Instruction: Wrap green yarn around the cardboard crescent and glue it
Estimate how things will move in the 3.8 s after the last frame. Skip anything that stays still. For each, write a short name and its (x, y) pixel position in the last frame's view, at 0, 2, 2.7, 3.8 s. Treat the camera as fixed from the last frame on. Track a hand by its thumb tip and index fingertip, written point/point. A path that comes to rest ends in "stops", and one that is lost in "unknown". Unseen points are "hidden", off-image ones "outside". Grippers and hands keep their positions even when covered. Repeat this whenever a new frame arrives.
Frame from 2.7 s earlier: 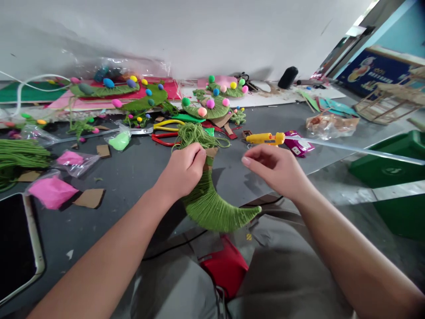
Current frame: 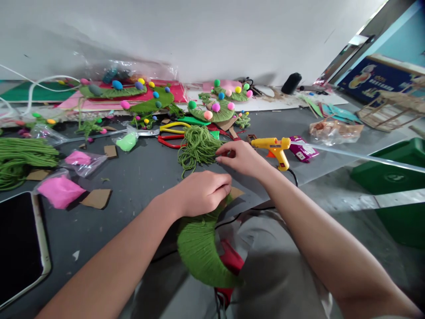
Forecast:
yarn-wrapped cardboard crescent: (198, 241) (206, 213) (213, 209) (215, 206)
left hand: (230, 188)/(222, 197) (211, 155)/(206, 167) (219, 153)/(213, 165) (220, 154)/(213, 167)
right hand: (220, 159)/(217, 158) (271, 153)/(263, 147) (228, 163)/(230, 168) (225, 158)/(232, 169)

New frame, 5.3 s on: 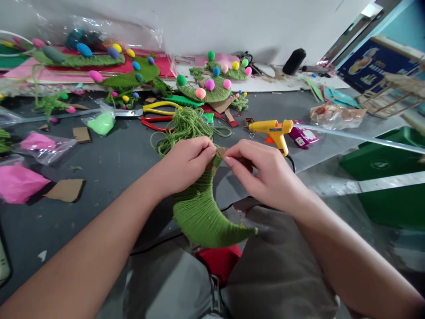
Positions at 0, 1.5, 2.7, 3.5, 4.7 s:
yarn-wrapped cardboard crescent: (198, 216) (195, 221) (187, 232) (177, 238) (190, 215)
loose tangle of green yarn: (189, 126) (189, 126) (189, 126) (189, 126) (215, 134)
left hand: (219, 149)/(208, 163) (215, 151)/(203, 163) (217, 158)/(207, 170) (225, 161)/(210, 175) (215, 142)/(213, 153)
right hand: (231, 163)/(227, 166) (224, 160)/(221, 164) (221, 158)/(220, 163) (225, 161)/(220, 164) (225, 160)/(224, 167)

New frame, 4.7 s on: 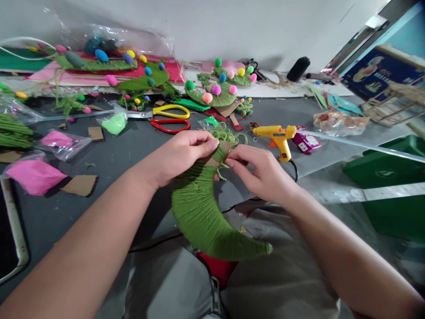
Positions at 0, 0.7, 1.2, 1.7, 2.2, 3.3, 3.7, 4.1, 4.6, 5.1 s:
yarn-wrapped cardboard crescent: (197, 213) (187, 211) (180, 218) (186, 185) (149, 198) (178, 196) (181, 200) (164, 219) (178, 201) (183, 193)
loose tangle of green yarn: (222, 137) (225, 139) (225, 139) (229, 172) (218, 145) (232, 125) (226, 129) stops
left hand: (223, 144)/(219, 155) (224, 166)/(225, 161) (218, 174)/(219, 178) (208, 132)/(208, 129) (169, 115)/(173, 96) (205, 141)/(211, 130) (213, 150)/(213, 142) (216, 176)/(214, 174) (209, 150)/(206, 151) (207, 142)/(204, 143)
right hand: (230, 162)/(229, 168) (235, 162)/(231, 167) (229, 160)/(225, 164) (232, 154)/(226, 157) (227, 132)/(224, 137) (225, 146)/(218, 159) (222, 160)/(224, 168) (223, 155)/(224, 159) stops

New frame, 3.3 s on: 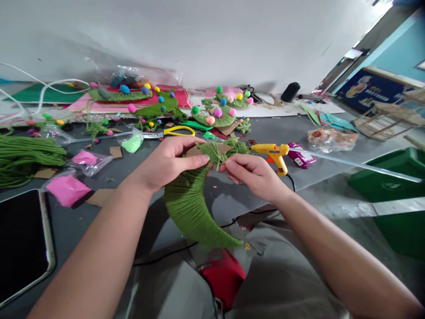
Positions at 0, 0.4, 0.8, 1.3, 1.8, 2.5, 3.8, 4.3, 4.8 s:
yarn-wrapped cardboard crescent: (188, 207) (190, 211) (176, 228) (187, 212) (191, 205) (190, 193) (192, 219) (194, 203) (193, 208)
loose tangle of green yarn: (232, 148) (233, 158) stops
left hand: (210, 161)/(215, 151) (217, 168)/(217, 161) (220, 190)/(218, 188) (214, 167)/(211, 168) (212, 161)/(209, 161) (209, 149)/(208, 147) (227, 179)/(220, 172) (214, 159)/(210, 152) (218, 165)/(212, 160)
right hand: (227, 165)/(221, 175) (225, 176)/(226, 182) (226, 171)/(226, 175) (226, 173)/(226, 176) (225, 172)/(225, 176) (237, 178)/(234, 179) (228, 148)/(227, 153) (245, 179)/(247, 183) (261, 140)/(258, 150)

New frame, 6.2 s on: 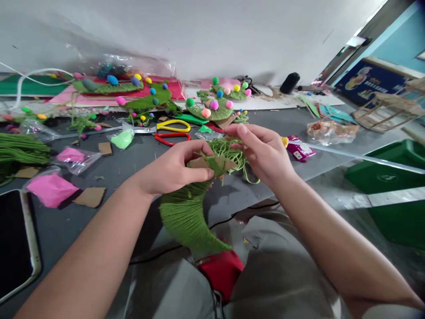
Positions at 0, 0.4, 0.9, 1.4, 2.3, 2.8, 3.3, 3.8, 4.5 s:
yarn-wrapped cardboard crescent: (183, 217) (182, 207) (181, 213) (183, 200) (186, 205) (186, 206) (187, 206) (184, 217) (189, 209)
left hand: (218, 173)/(212, 165) (211, 161)/(205, 152) (215, 168)/(208, 161) (205, 154)/(198, 145) (210, 158)/(204, 150) (209, 158)/(204, 150) (217, 162)/(210, 152) (221, 177)/(218, 167) (217, 164)/(215, 154)
right hand: (239, 130)/(226, 136) (232, 171)/(239, 181) (236, 151)/(224, 133) (254, 138)/(252, 148) (228, 158)/(228, 164) (224, 160)/(227, 168) (228, 152)/(229, 144) (225, 153)/(226, 163) (231, 154)/(226, 151)

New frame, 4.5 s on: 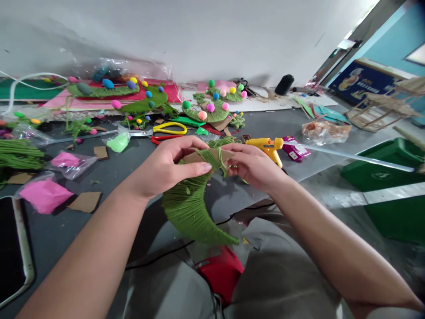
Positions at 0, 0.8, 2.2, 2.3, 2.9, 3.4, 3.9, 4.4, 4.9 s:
yarn-wrapped cardboard crescent: (185, 212) (185, 206) (179, 231) (187, 229) (185, 232) (180, 224) (180, 220) (181, 221) (184, 213)
left hand: (213, 167)/(211, 156) (207, 158)/(205, 150) (216, 183)/(219, 181) (219, 186)/(223, 184) (221, 188)/(220, 179) (216, 178)/(216, 169) (215, 173)/(213, 165) (217, 173)/(216, 165) (215, 165)/(211, 158)
right hand: (226, 156)/(222, 153) (214, 166)/(215, 164) (214, 170)/(222, 169) (215, 172)/(221, 170) (233, 178)/(231, 174) (242, 152)/(235, 150) (260, 152)/(265, 169) (235, 165)/(222, 155) (220, 161)/(221, 168)

